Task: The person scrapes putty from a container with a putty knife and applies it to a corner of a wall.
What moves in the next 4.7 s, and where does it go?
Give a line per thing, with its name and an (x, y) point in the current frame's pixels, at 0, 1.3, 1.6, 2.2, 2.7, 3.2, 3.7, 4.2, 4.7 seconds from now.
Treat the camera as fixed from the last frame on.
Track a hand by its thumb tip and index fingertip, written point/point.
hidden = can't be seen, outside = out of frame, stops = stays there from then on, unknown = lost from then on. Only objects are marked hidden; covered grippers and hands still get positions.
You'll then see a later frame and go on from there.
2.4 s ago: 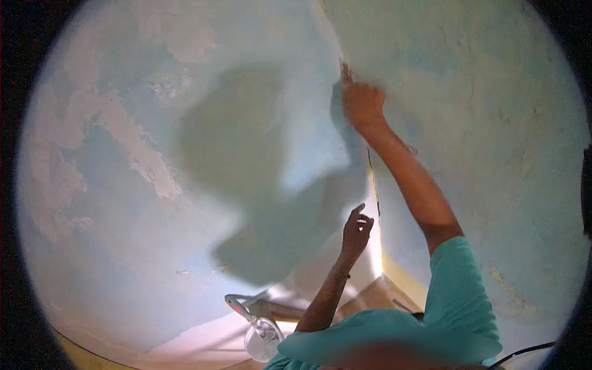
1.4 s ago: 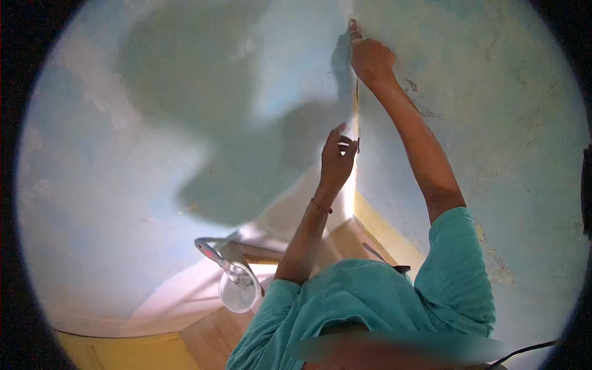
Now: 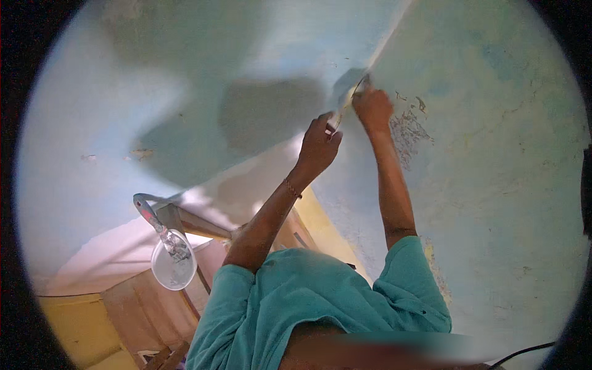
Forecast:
dab of white putty: hidden hidden hidden hidden hidden hidden (178, 250) (184, 253) (232, 201)
left hand: (339, 135)/(332, 115) (338, 135)/(331, 118) (336, 136)/(329, 119) (300, 143)/(290, 124) (229, 190)/(209, 178) (199, 278)/(153, 285) (200, 273)/(155, 279) (202, 272)/(156, 279) (195, 279)/(152, 284)
right hand: (361, 94)/(371, 70) (348, 107)/(362, 82) (342, 114)/(350, 94) (333, 104)/(337, 94) (290, 144)/(292, 131) (188, 259)/(184, 254) (189, 259)/(188, 252) (192, 259)/(190, 255) (193, 242)/(185, 243)

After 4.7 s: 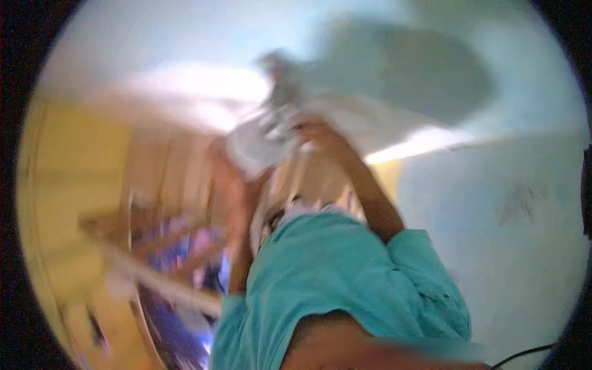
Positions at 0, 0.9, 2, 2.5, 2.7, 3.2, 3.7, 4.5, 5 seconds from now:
dab of white putty: (365, 128) (509, 133) (506, 120) (490, 133) (508, 122) (510, 118) (497, 125) (500, 121) (520, 116)
left hand: (269, 170)/(218, 145) (455, 167)/(468, 141) unknown
right hand: (298, 134)/(287, 129) (492, 142)/(504, 139) (481, 132)/(504, 127) (474, 138)/(496, 132) (479, 136)/(503, 130) (484, 133)/(505, 124) (478, 133)/(498, 126) (481, 136)/(495, 123) (498, 131)/(519, 124)

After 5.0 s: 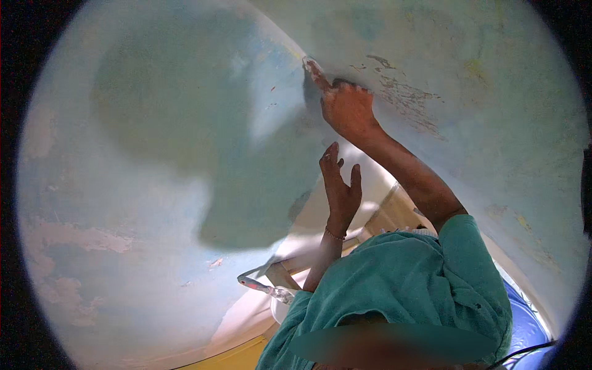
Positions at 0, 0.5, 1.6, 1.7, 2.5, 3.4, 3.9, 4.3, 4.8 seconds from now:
dab of white putty: (307, 62) (320, 74) (327, 88) (333, 94) (341, 99) (334, 102) (329, 98) (323, 94) (317, 81)
right hand: (332, 101)/(319, 65) (340, 113)/(328, 80) (348, 123)/(332, 94) (352, 126)/(336, 98) (350, 126)/(343, 99) (325, 126)/(328, 118) (319, 126)/(320, 111) (313, 122)/(316, 108) (308, 107)/(306, 93)

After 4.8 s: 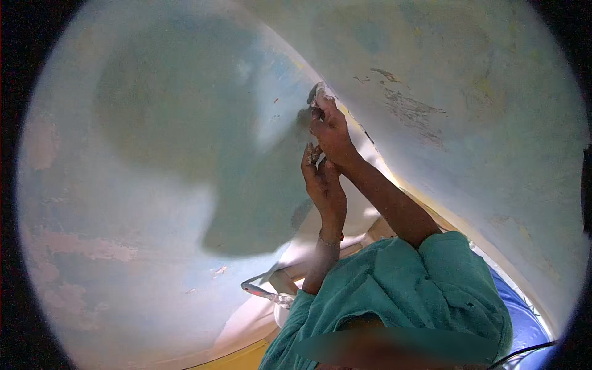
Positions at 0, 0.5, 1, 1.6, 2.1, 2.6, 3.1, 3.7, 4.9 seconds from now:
dab of white putty: (321, 91) (329, 99) (311, 81) (340, 109) (316, 97) (337, 110) (325, 91) (349, 113) (342, 106)
left hand: (329, 163)/(311, 146) (338, 168)/(317, 151) (341, 172)/(319, 154) (344, 173)/(322, 155) (340, 172)/(320, 154) (342, 175)/(321, 157) (344, 175)/(323, 157) (347, 173)/(332, 155) (344, 172)/(334, 155)
right hand: (311, 118)/(310, 103) (322, 116)/(321, 111) (308, 97)/(309, 89) (332, 125)/(332, 118) (311, 101)/(308, 96) (335, 115)/(333, 106) (330, 97)/(327, 93) (348, 120)/(345, 116) (352, 115)/(342, 107)

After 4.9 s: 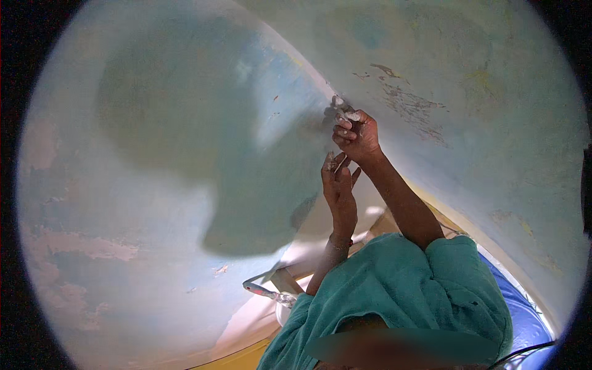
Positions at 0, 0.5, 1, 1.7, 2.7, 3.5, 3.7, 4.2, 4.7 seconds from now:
dab of white putty: (340, 105) (348, 114) (331, 110) (332, 102) (333, 96) (323, 86) (320, 80) (347, 110) (348, 100)
right hand: (350, 113)/(340, 106) (350, 116)/(344, 113) (332, 109)/(331, 110) (325, 123)/(322, 108) (335, 119)/(338, 102) (331, 121)/(328, 88) (333, 118)/(326, 85) (357, 135)/(351, 116) (358, 128)/(351, 104)

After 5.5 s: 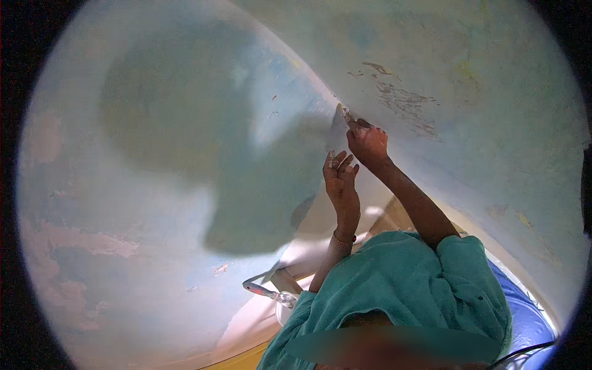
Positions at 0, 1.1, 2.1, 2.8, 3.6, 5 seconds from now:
dab of white putty: (344, 110) (342, 99) (341, 110) (342, 114) (329, 97) (315, 86)
left hand: (349, 168)/(334, 153) (343, 167)/(328, 154) (341, 170)/(323, 158) (342, 173)/(324, 160) (335, 176)/(319, 163) (336, 178)/(320, 165)
right hand: (351, 132)/(349, 118) (345, 121)/(338, 102) (337, 144)/(341, 117) (331, 141)/(334, 139) (308, 121)/(322, 114) (290, 113)/(304, 91)

